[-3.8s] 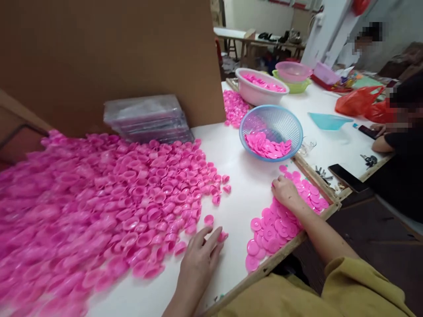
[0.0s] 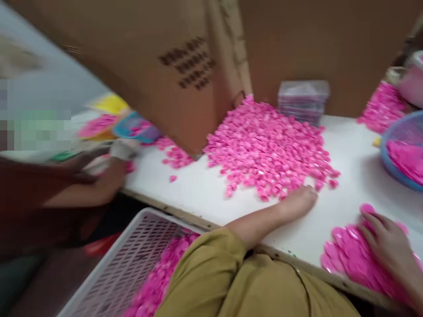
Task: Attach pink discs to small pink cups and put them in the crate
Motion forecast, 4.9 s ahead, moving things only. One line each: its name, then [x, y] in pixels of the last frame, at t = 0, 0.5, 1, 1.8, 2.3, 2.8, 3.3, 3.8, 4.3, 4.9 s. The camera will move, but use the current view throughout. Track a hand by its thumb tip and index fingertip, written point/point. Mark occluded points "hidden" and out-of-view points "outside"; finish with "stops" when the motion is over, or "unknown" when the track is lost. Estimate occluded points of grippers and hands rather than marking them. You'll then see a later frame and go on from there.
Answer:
small pink cup: hidden [306, 220] [304, 214] [305, 215] [295, 216] hidden hidden hidden hidden hidden
pink disc: hidden hidden [324, 216] [307, 212] [299, 217] hidden hidden hidden hidden hidden
small pink cup: hidden hidden hidden hidden hidden [329, 183] [308, 210] [299, 211] [296, 216] [296, 214]
pink disc: hidden hidden hidden hidden hidden hidden hidden [322, 206] [298, 214] [299, 213]
left hand: [312, 199]/[315, 197] [312, 231]/[310, 221] [305, 219]/[306, 216] [309, 219]/[304, 214] [296, 219]/[296, 216] [183, 237]/[178, 235] [300, 214]/[304, 203] [298, 213]/[299, 210] [300, 220]/[299, 212] [302, 216]/[297, 213]

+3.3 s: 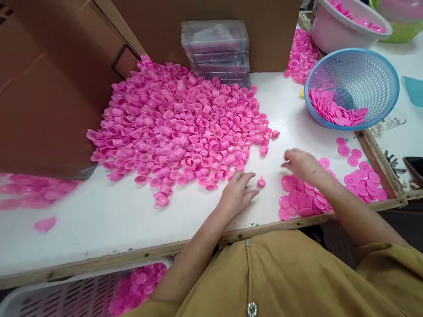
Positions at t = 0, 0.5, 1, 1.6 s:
small pink cup: [261, 183] [254, 187] [252, 193] [252, 191]
pink disc: hidden [272, 173] [253, 191] [254, 189]
left hand: [255, 190]/[256, 178] [254, 189]/[254, 186] [257, 195]/[254, 188] [258, 191]/[253, 190]
right hand: [282, 167]/[284, 163] [273, 170]/[275, 172] [251, 189]/[258, 186] [251, 188]/[258, 186]

